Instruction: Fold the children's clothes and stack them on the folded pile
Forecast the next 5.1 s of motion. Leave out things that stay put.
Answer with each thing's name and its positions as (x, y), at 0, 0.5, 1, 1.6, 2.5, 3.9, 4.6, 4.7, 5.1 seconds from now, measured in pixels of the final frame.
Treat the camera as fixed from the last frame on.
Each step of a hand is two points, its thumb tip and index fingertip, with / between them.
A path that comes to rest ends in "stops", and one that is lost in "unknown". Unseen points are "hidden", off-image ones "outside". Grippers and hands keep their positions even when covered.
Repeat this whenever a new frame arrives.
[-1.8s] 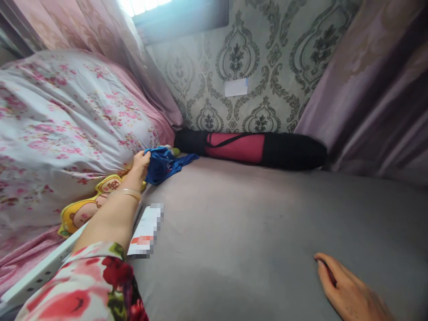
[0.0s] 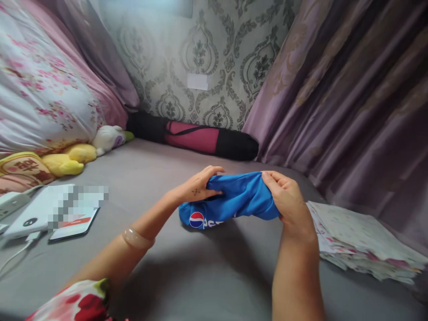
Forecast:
blue Pepsi T-shirt: (232, 200) (238, 199) (232, 210) (226, 213) (233, 212) (225, 189) (230, 214) (234, 214) (260, 238)
left hand: (220, 193)/(225, 172) (226, 186)/(232, 177) (235, 185)/(235, 184) (242, 185)/(237, 191) (216, 195)/(217, 192) (195, 158)/(193, 157) (186, 92)/(181, 123) (190, 112)/(183, 131) (214, 188)/(210, 188)
right hand: (261, 171)/(254, 176) (273, 174)/(265, 179) (262, 199)/(263, 206) (242, 197)/(239, 198) (265, 197)/(264, 199) (266, 162)/(261, 162) (307, 114)/(295, 115) (310, 118)/(297, 118) (282, 166)/(279, 163)

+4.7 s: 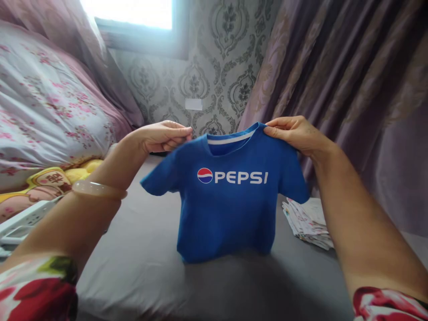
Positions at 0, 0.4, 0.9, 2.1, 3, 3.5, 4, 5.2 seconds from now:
blue Pepsi T-shirt: (227, 196) (247, 211) (250, 217) (207, 166) (215, 153) (223, 172) (222, 160) (208, 213)
left hand: (194, 129)/(189, 142) (212, 183)/(209, 185) (244, 212)/(239, 205) (193, 119)/(191, 119) unknown
right hand: (264, 129)/(261, 129) (255, 159)/(255, 159) (267, 164)/(265, 165) (248, 131)/(247, 130) (254, 135)/(255, 137) (257, 148)/(259, 150) (250, 130)/(252, 135) (286, 137)/(277, 138)

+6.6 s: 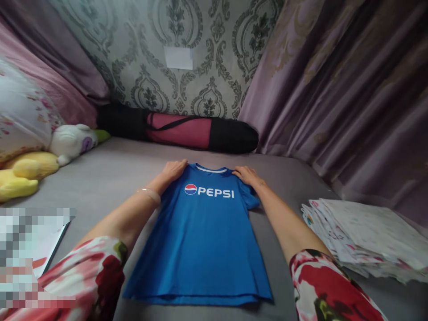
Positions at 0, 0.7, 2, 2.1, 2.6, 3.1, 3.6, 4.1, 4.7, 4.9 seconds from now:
blue Pepsi T-shirt: (206, 227) (205, 226) (200, 216) (201, 215) (208, 223) (203, 224) (201, 224) (200, 225) (203, 219) (203, 219)
left hand: (188, 165)/(185, 167) (196, 165)/(193, 166) (257, 204)/(256, 203) (259, 202)/(259, 201) (218, 180)/(218, 180) (166, 170)/(164, 177) (173, 176)/(169, 175) (159, 173)/(159, 172) (147, 192)/(142, 188) (134, 236)/(132, 230)
right hand: (232, 173)/(234, 174) (225, 170)/(228, 171) (251, 176)/(252, 181) unknown

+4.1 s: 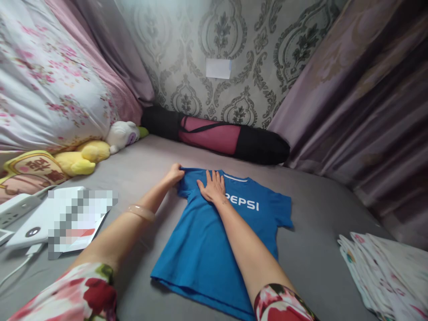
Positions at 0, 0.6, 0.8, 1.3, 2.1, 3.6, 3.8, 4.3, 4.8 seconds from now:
blue Pepsi T-shirt: (218, 232) (223, 227) (223, 227) (226, 233) (224, 236) (223, 234) (223, 234) (225, 237) (222, 238)
left hand: (186, 172)/(186, 172) (175, 189)/(171, 184) (163, 228)/(159, 223) (164, 288)/(166, 255) (147, 277)/(164, 264) (195, 228)/(193, 207) (187, 228)/(185, 209) (251, 201)/(257, 198) (262, 199)/(258, 189)
right hand: (199, 180)/(208, 171) (238, 197)/(236, 191) (274, 242)/(271, 241) outside/(281, 293) outside/(288, 305) (256, 257)/(260, 235) (273, 264)/(274, 242) (286, 198)/(284, 196) (290, 198)/(291, 197)

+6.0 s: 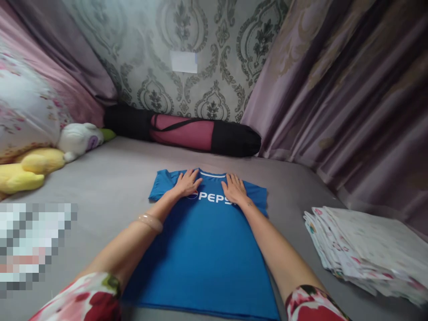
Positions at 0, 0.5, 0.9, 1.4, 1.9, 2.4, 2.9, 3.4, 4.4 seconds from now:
blue Pepsi T-shirt: (206, 234) (200, 232) (197, 229) (197, 230) (195, 232) (202, 234) stops
left hand: (198, 176)/(196, 169) (164, 174)/(156, 174) (158, 172)/(156, 172) (157, 174)/(151, 174) (159, 193)/(150, 194) (183, 188)/(185, 180) (196, 190)/(194, 179) (215, 259)/(213, 232) (154, 253)/(156, 225)
right hand: (223, 181)/(228, 174) (183, 180)/(183, 172) (173, 179)/(179, 171) (170, 181)/(175, 172) (170, 181)/(176, 172) (201, 193)/(205, 181) (251, 194)/(255, 186) (215, 242)/(215, 221) (260, 287)/(257, 256)

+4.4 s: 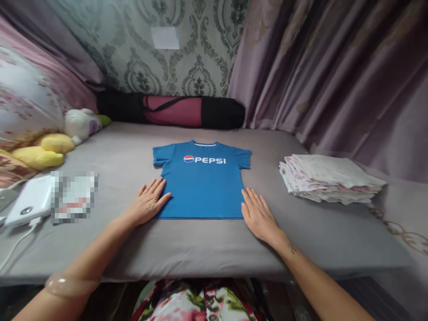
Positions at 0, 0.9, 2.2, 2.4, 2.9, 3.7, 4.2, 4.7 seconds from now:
blue Pepsi T-shirt: (201, 178) (209, 180) (208, 180) (204, 179) (199, 181) (194, 179) stops
left hand: (167, 196)/(165, 181) (245, 159)/(243, 162) (238, 142)/(238, 142) (228, 139)/(226, 139) (218, 149)/(213, 142) (235, 207)/(237, 191) (236, 217)/(244, 197) (231, 222)/(239, 211)
right hand: (244, 205)/(243, 191) (251, 210)/(251, 211) (246, 207)/(245, 207) (240, 206)/(238, 204) (232, 215)/(222, 210) (216, 157)/(220, 151) (211, 145)/(216, 142) (222, 149)/(223, 144)

